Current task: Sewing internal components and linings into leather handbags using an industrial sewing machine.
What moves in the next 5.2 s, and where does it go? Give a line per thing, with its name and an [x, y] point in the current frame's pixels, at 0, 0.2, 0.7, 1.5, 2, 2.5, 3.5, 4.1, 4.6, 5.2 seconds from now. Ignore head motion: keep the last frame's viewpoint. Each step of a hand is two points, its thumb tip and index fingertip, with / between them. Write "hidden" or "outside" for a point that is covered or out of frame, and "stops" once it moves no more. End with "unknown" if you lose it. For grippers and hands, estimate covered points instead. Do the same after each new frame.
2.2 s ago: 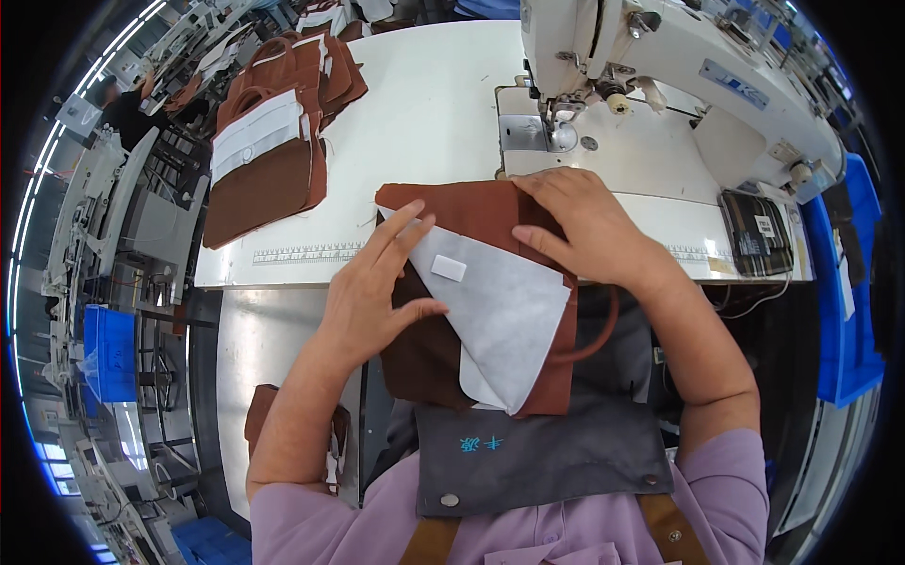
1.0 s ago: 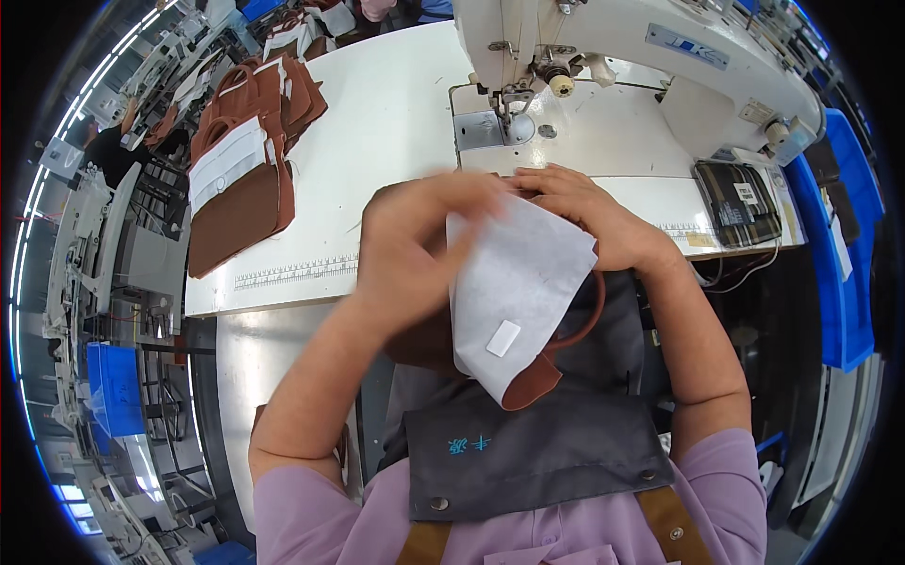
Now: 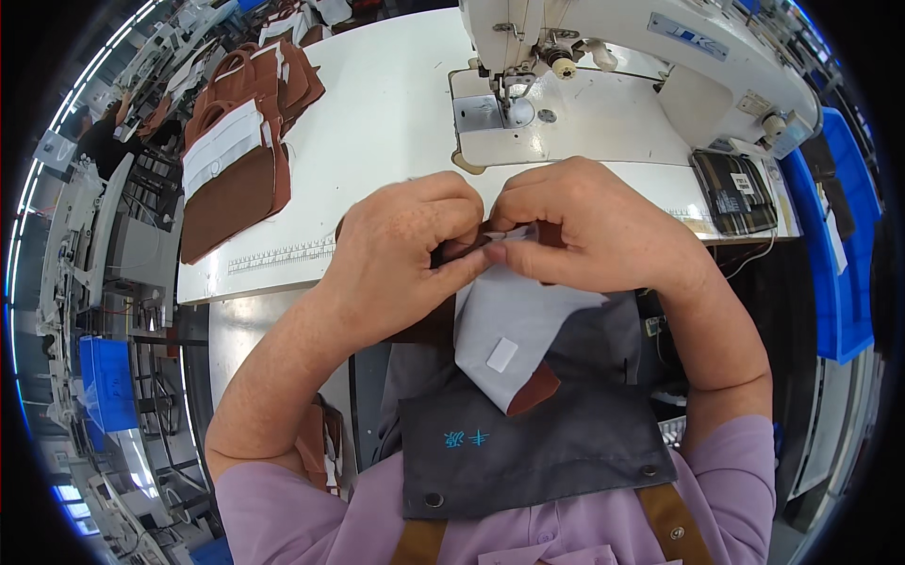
brown leather handbag panel with white lining: [488, 311] [484, 304] [481, 310] [472, 314] [475, 326] [471, 329] [509, 248] [523, 220] [519, 214] [520, 212]
left hand: [481, 253]/[443, 247] [462, 260]/[425, 250] [459, 268]/[442, 248] [441, 272]/[418, 271] [440, 284]/[417, 284] [440, 289]/[409, 294] [495, 145]/[496, 119] [496, 166]/[510, 136] [497, 154]/[506, 126] [499, 154]/[509, 123]
right hand: [497, 248]/[516, 235] [497, 239]/[513, 248] [484, 253]/[500, 254] [480, 255]/[492, 257] [480, 266]/[503, 266] [481, 271]/[503, 273] [533, 157]/[539, 155] [538, 144]/[544, 140] [536, 127]/[545, 126] [533, 127]/[541, 125]

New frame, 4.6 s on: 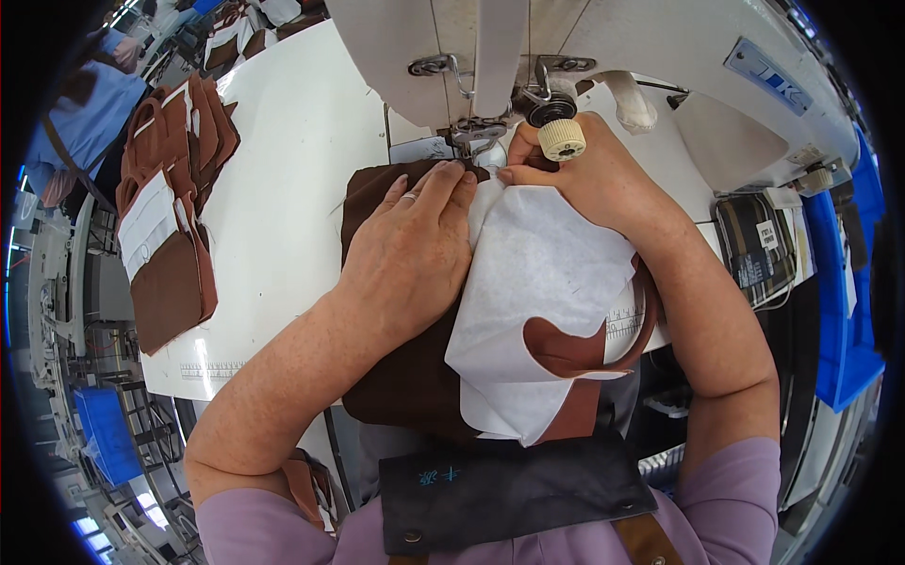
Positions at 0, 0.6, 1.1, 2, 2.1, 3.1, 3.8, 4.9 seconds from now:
brown leather handbag panel with white lining: [488, 304] [489, 300] [487, 300] [386, 240] [386, 240] [360, 205] [352, 198] [356, 198]
left hand: [456, 224]/[468, 180] [459, 222]/[472, 175] [455, 220]/[472, 175] [370, 175]/[390, 146] [385, 182]/[402, 151] [448, 253]/[462, 186] [424, 216]/[432, 141] [436, 189]/[448, 181]
right hand: [510, 173]/[522, 170] [506, 175]/[518, 166] [504, 175]/[516, 165] [480, 206]/[501, 204] [480, 209]/[502, 207] [490, 219]/[494, 180] [489, 211]/[495, 189] [506, 195]/[494, 182]

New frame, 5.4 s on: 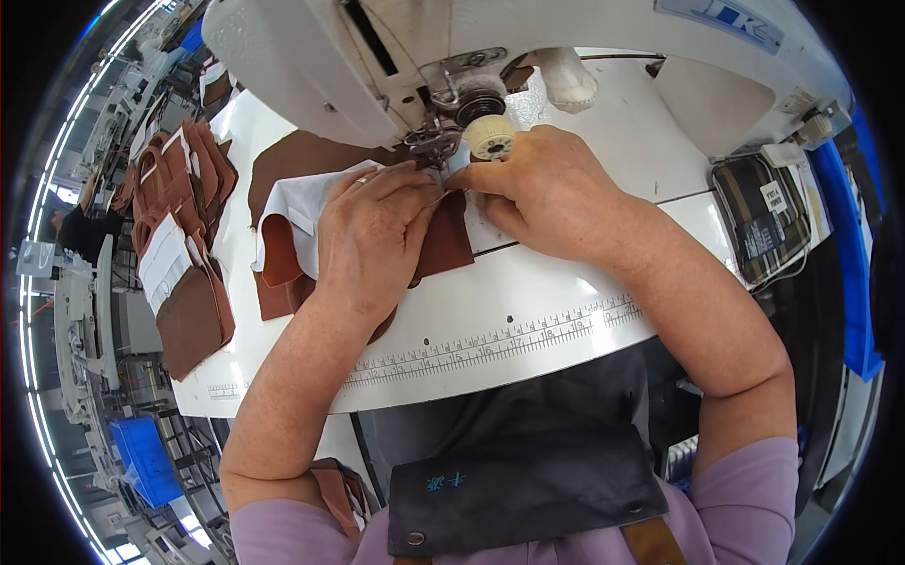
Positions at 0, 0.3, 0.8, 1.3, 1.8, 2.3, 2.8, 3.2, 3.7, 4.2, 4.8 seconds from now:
brown leather handbag panel with white lining: [339, 215] [335, 214] [335, 208] [332, 206] [331, 208] [335, 219] [341, 292] [335, 309] [243, 419] [368, 558] [356, 537]
left hand: [425, 200]/[435, 190] [428, 198]/[434, 187] [429, 179]/[434, 171] [428, 187]/[440, 176] [424, 188]/[438, 174] [429, 200]/[438, 186] [434, 361]/[427, 309] [312, 420]/[292, 416] [137, 502]/[158, 469] [138, 536]/[181, 540] [125, 515]/[173, 527]
right hand: [494, 194]/[481, 188] [490, 190]/[488, 185] [498, 146]/[491, 138] [502, 96]/[479, 99] [491, 95]/[470, 107] [492, 95]/[473, 116] [474, 141]/[485, 144] [473, 166]/[481, 161] [479, 275]/[474, 248] [458, 534]/[363, 489] [452, 514]/[416, 477]

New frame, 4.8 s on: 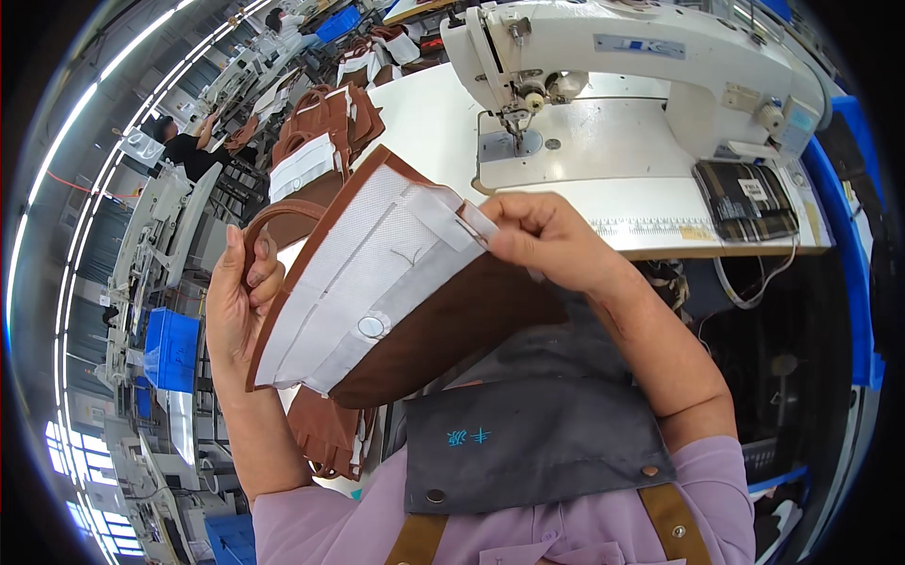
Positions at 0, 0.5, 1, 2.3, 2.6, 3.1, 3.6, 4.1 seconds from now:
brown leather handbag panel with white lining: [403, 282] [377, 293] [338, 315] [335, 411] [332, 412] [306, 358] [339, 420] [300, 402]
left hand: [223, 227]/[256, 253] [292, 202]/[312, 226] [252, 243]/[271, 261] [302, 454]/[314, 458] [300, 455]/[313, 456] [317, 373]/[320, 377] [317, 461]/[322, 461] [309, 326]/[301, 318]
right hand: [479, 253]/[463, 245] [469, 233]/[469, 236] [477, 248]/[480, 248] [507, 195]/[514, 201] [514, 197]/[522, 203] [511, 202]/[517, 209] [515, 207]/[519, 213] [520, 227]/[517, 223]

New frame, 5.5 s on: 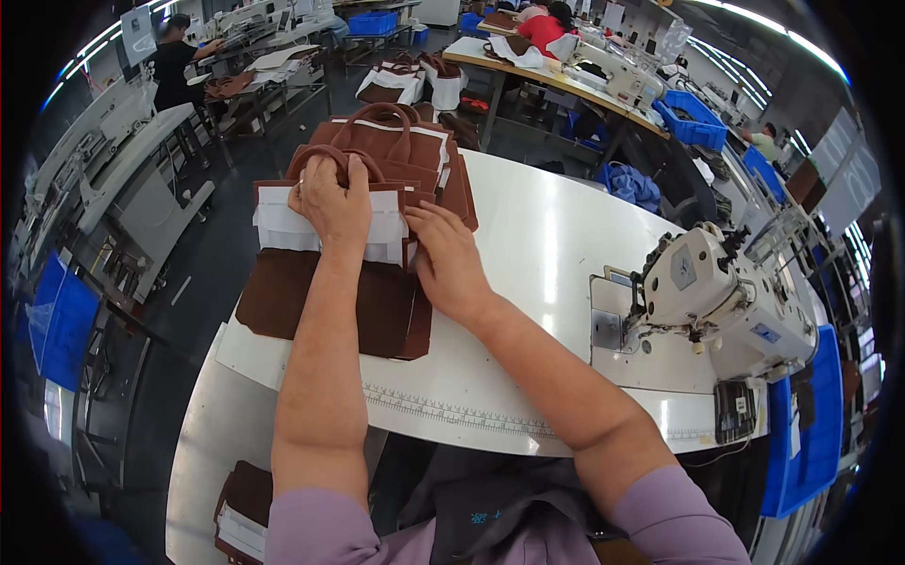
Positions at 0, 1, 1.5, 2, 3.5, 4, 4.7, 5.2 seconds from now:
brown leather handbag panel with white lining: [337, 257] [316, 240] [506, 455] [502, 402] [568, 486] [519, 460] [536, 472] [532, 474]
left hand: [347, 163]/[342, 170] [268, 144]/[289, 172] [504, 359]/[513, 375] [447, 294]/[446, 318] [578, 508]/[595, 478] [537, 456]/[511, 456] [530, 460]/[531, 457] [521, 460]/[523, 455]
right hand: [411, 252]/[396, 228] [366, 279]/[361, 236] [485, 259]/[450, 283] [616, 369]/[560, 380] [562, 459]/[553, 452] [553, 443]/[551, 434] [571, 460]/[587, 444] [562, 462]/[574, 455]

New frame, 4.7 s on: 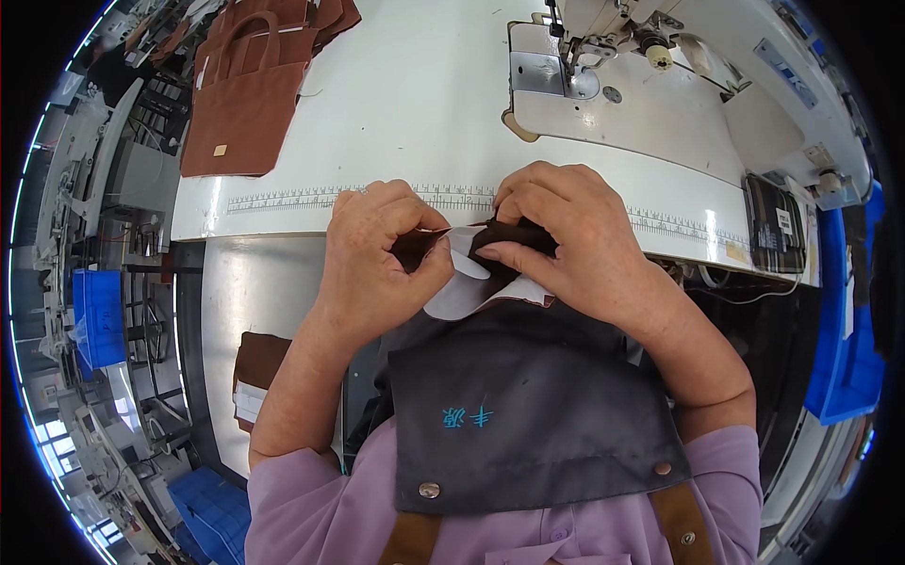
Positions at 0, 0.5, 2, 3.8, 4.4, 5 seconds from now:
brown leather handbag panel with white lining: [474, 271] [475, 275] [367, 302] [483, 187] [501, 183] [479, 178]
left hand: [438, 246]/[434, 241] [431, 248]/[425, 239] [337, 267]/[338, 261] [546, 116]/[546, 102] [463, 112]/[453, 111] [516, 148]/[532, 127]
right hand: [497, 245]/[514, 219] [488, 251]/[509, 241] [373, 281]/[372, 266] [563, 180]/[555, 149] [554, 178]/[554, 151] [555, 178]/[552, 150]

